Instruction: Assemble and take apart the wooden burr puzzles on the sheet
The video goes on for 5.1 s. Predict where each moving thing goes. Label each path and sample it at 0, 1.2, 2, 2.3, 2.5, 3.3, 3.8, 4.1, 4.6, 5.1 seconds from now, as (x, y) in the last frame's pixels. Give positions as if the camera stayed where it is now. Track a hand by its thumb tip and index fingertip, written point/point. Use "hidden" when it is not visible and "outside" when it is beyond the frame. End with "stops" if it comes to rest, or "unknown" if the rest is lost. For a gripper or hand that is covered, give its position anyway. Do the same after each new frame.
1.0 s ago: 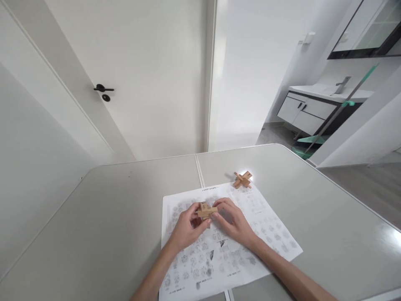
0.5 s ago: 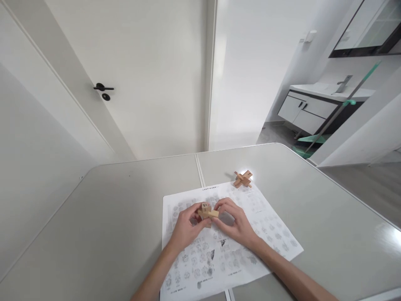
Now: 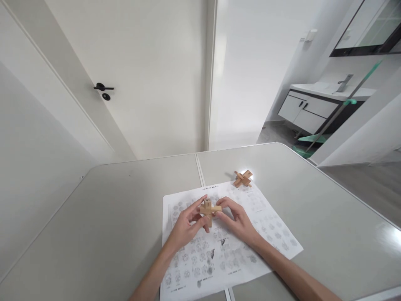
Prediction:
light wooden notched block: (207, 204) (196, 202) (202, 212) (202, 219) (203, 220) (203, 223) (185, 207) (171, 202) stops
light wooden notched block: (209, 219) (208, 218) (208, 218) (208, 216) (209, 217) (209, 221) (188, 204) (174, 199) stops
light wooden notched block: (213, 209) (213, 211) (216, 221) (214, 216) (214, 218) (215, 221) (193, 201) (178, 197) stops
left hand: (208, 217)/(206, 196) (199, 208)/(194, 213) (199, 210)/(199, 211) (213, 225)/(210, 207) (216, 231)/(212, 204) (217, 234)/(214, 208) (195, 209)/(187, 194) (181, 200)/(171, 191) (182, 199)/(172, 190) (193, 207)/(196, 205)
right hand: (218, 211)/(218, 216) (220, 212)/(225, 218) (219, 207)/(221, 216) (219, 206)/(216, 211) (220, 206)/(214, 210) (220, 207)/(212, 202) (220, 207)/(214, 204) (220, 207)/(214, 203) (219, 205)/(215, 204) (248, 179)/(243, 193)

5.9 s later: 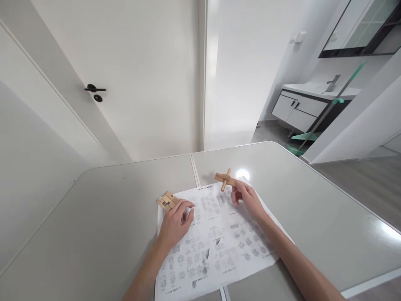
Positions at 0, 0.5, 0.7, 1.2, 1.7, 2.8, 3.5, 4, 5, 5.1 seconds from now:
brown wooden slat with side notch: (226, 180) (202, 216) (202, 217) (201, 218) (200, 220) (201, 221) (201, 218) (204, 221) (202, 216) (201, 216)
brown wooden slat with side notch: (226, 180) (204, 218) (205, 218) (204, 218) (203, 220) (204, 221) (203, 218) (207, 222) (204, 217) (204, 217)
brown wooden slat with closed slot: (226, 180) (203, 216) (204, 217) (203, 216) (202, 219) (204, 220) (203, 218) (206, 223) (204, 216) (203, 215)
left hand: (192, 210)/(194, 210) (213, 237)/(203, 199) (211, 236)/(203, 203) (208, 235)/(201, 203) (207, 237)/(201, 205) (210, 240)/(202, 205) (206, 232)/(200, 202) (208, 235)/(206, 205) (211, 234)/(198, 201) (211, 234)/(199, 200)
right hand: (237, 181)/(235, 193) (214, 210)/(218, 224) (214, 210)/(216, 222) (212, 210)/(211, 221) (212, 213)/(212, 224) (211, 217)/(211, 224) (216, 221)/(204, 203) (212, 227)/(203, 205) (214, 212)/(206, 204) (212, 210)/(207, 207)

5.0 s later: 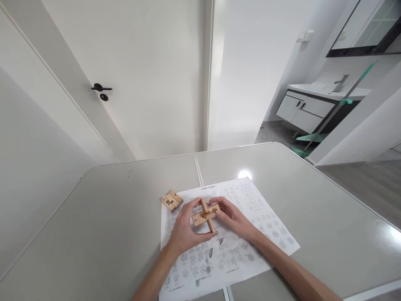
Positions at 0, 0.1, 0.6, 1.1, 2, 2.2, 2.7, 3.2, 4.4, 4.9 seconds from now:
brown wooden slat with side notch: (206, 215) (205, 215) (207, 216) (206, 215) (206, 211) (209, 211) (210, 211) (209, 213) (214, 212) (215, 211)
brown wooden slat with side notch: (208, 216) (208, 216) (208, 216) (208, 215) (206, 215) (206, 216) (206, 214) (205, 214) (203, 212) (200, 208)
left hand: (214, 233)/(202, 199) (214, 233)/(202, 199) (214, 233)/(203, 200) (214, 233)/(204, 199) (212, 229)/(203, 200) (212, 229)/(204, 201) (212, 228)/(204, 202) (211, 227)/(202, 199) (206, 220)/(200, 199) (205, 220)/(193, 195)
right hand: (217, 210)/(210, 203) (216, 209)/(211, 206) (217, 209)/(214, 211) (217, 209)/(212, 211) (215, 210)/(211, 209) (216, 210)/(212, 210) (217, 210)/(214, 211) (217, 211)/(212, 212) (215, 223)/(214, 196) (217, 222)/(214, 195)

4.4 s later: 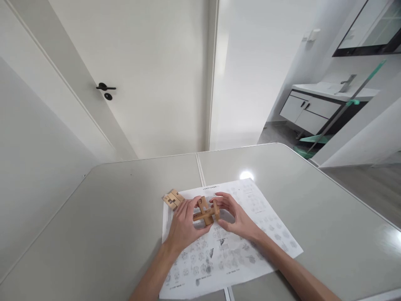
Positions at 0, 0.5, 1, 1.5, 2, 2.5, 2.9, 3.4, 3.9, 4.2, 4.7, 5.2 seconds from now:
brown wooden slat with side notch: (216, 212) (217, 211) (217, 205) (217, 205) (217, 205) (217, 205) (217, 205) (216, 208) (199, 209) (192, 213) (190, 209) (190, 209)
brown wooden slat with side notch: (205, 212) (201, 208) (206, 212) (205, 208) (203, 205) (198, 203) (203, 207) (206, 209) (193, 212) (185, 215) (181, 213) (181, 213)
brown wooden slat with closed slot: (203, 216) (203, 211) (206, 216) (206, 217) (206, 219) (212, 228) (224, 212) (224, 212) (204, 212) (198, 211) (199, 205) (199, 205)
left hand: (208, 220)/(202, 199) (206, 219)/(195, 194) (211, 227)/(202, 198) (211, 224)/(212, 202) (211, 224)/(212, 204) (206, 213)/(207, 204) (205, 211)/(211, 205) (208, 214)/(208, 200) (209, 218)/(209, 203) (200, 217)/(206, 204) (164, 192)/(162, 190) (165, 193)/(162, 191)
right hand: (217, 222)/(216, 196) (219, 221)/(216, 195) (218, 214)/(212, 212) (217, 215)/(213, 216) (218, 215)/(214, 216) (221, 218)/(218, 222) (226, 196)/(230, 207) (225, 199)/(225, 201) (218, 213)/(210, 208) (219, 214)/(211, 207) (219, 211)/(214, 215) (220, 211)/(214, 215)

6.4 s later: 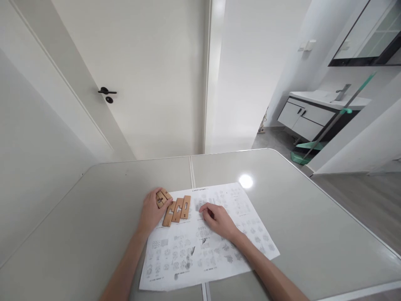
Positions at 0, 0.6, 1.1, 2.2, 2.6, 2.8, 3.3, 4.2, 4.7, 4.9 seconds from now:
light wooden notched block: (160, 201) (157, 199) (156, 198) (203, 223) (206, 220) (198, 207) (194, 208) (197, 207) (198, 211) (198, 214)
light wooden notched block: (163, 198) (161, 196) (160, 195) (208, 219) (212, 217) (205, 221) stops
light wooden notched block: (166, 194) (164, 193) (163, 192) (216, 202) (220, 199) (220, 197) (211, 194) (201, 200) stops
left hand: (170, 198)/(163, 190) (168, 197)/(159, 188) (168, 197)/(157, 188) (214, 231)/(212, 204) (220, 232)/(214, 206) (195, 206)/(203, 204) (195, 204)/(200, 209) (202, 209)/(205, 211) (204, 212)/(208, 218) (207, 214)/(204, 226)
right hand: (206, 212)/(201, 215) (206, 212)/(201, 215) (206, 212)/(200, 215) (216, 190)/(213, 194) (222, 187)/(217, 191) (225, 187)/(220, 189) (220, 190)/(214, 191) (209, 202)/(207, 201) (208, 207)/(203, 204) (207, 210)/(202, 208)

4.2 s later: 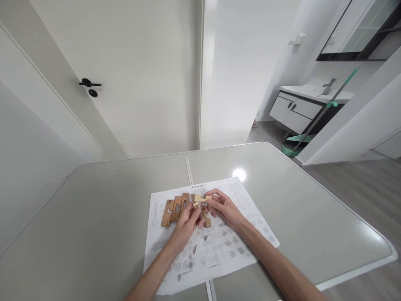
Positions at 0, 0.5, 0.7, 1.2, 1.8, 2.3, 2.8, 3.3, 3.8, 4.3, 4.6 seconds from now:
light wooden notched block: (197, 206) (198, 209) (198, 213) (201, 208) (200, 198) (200, 201) (205, 204) (197, 212) (194, 207) (199, 211) (202, 214)
light wooden notched block: (207, 220) (207, 220) (207, 220) (207, 220) (207, 220) (207, 220) (207, 220) (207, 220) (205, 211) (198, 205) (200, 209)
light wooden notched block: (202, 198) (203, 201) (203, 201) (205, 196) (207, 190) (204, 195) (211, 189) (203, 196) stops
left hand: (202, 207)/(205, 209) (205, 210)/(208, 216) (208, 212)/(205, 224) (201, 206)/(207, 206) (199, 204)/(202, 201) (201, 205)/(203, 200) (199, 204)/(203, 206) (192, 201)/(200, 203) (187, 199)/(197, 199) (190, 200)/(201, 201) (195, 202)/(205, 208)
right hand: (210, 200)/(207, 198) (208, 205)/(202, 202) (207, 208)/(202, 206) (209, 200)/(205, 198) (212, 194)/(207, 192) (213, 194)/(207, 195) (216, 190)/(214, 191) (206, 208)/(207, 210) (208, 215)/(204, 209) (208, 204)/(202, 201) (208, 208)/(204, 202)

